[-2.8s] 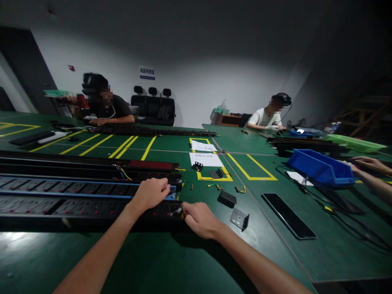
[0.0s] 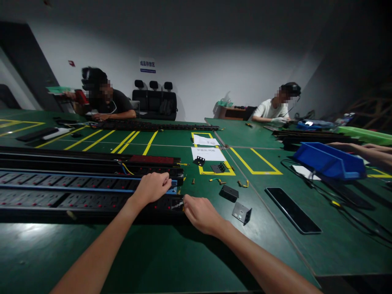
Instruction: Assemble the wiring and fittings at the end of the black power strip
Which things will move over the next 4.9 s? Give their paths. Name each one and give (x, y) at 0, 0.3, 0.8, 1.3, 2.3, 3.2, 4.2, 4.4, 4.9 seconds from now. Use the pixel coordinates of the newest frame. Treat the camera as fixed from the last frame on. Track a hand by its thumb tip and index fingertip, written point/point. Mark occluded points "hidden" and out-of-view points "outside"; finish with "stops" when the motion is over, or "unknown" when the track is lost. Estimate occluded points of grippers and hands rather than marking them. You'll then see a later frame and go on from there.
right hand: (186, 206)/(186, 209) (186, 206)/(186, 209) (187, 205)/(186, 210) (193, 196)/(186, 189) (185, 197)/(181, 188) (183, 198)/(180, 188) (181, 201)/(180, 188) stops

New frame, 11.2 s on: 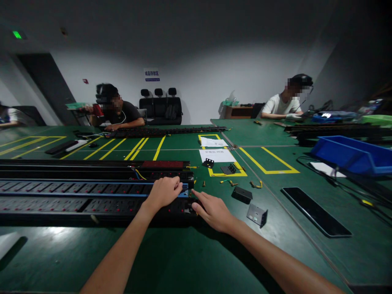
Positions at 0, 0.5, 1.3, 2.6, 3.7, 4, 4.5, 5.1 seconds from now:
right hand: (194, 204)/(191, 192) (194, 204)/(191, 191) (194, 204)/(192, 191) (194, 204)/(191, 191) (201, 201)/(199, 208) (203, 202)/(198, 205) (206, 208)/(197, 203) (204, 210)/(198, 209)

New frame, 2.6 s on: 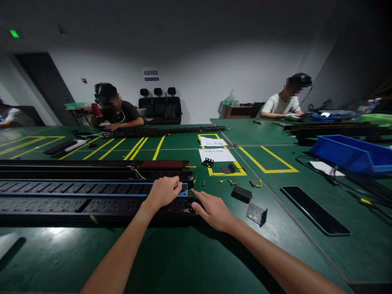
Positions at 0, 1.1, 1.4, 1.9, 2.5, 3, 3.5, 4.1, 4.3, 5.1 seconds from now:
right hand: (194, 204)/(191, 191) (200, 201)/(199, 207) (203, 201)/(198, 205) (205, 207)/(197, 202) (204, 210)/(198, 209) (208, 193)/(203, 186) (199, 183)/(194, 178) (197, 181)/(191, 177) (197, 182)/(190, 177) (200, 181)/(193, 175)

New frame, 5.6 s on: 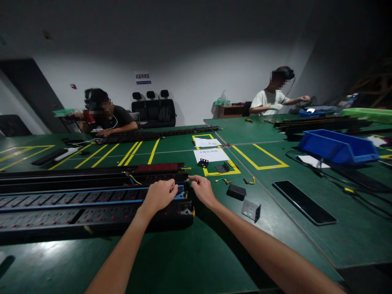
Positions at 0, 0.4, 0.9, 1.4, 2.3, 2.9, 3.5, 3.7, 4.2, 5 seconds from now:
right hand: (194, 183)/(188, 178) (201, 175)/(197, 168) (196, 176)/(192, 173) (195, 178)/(194, 164) (190, 183)/(189, 194) (192, 190)/(191, 203) (188, 192)/(189, 203) (187, 193)/(184, 200) (189, 191)/(188, 201) (190, 190)/(186, 198)

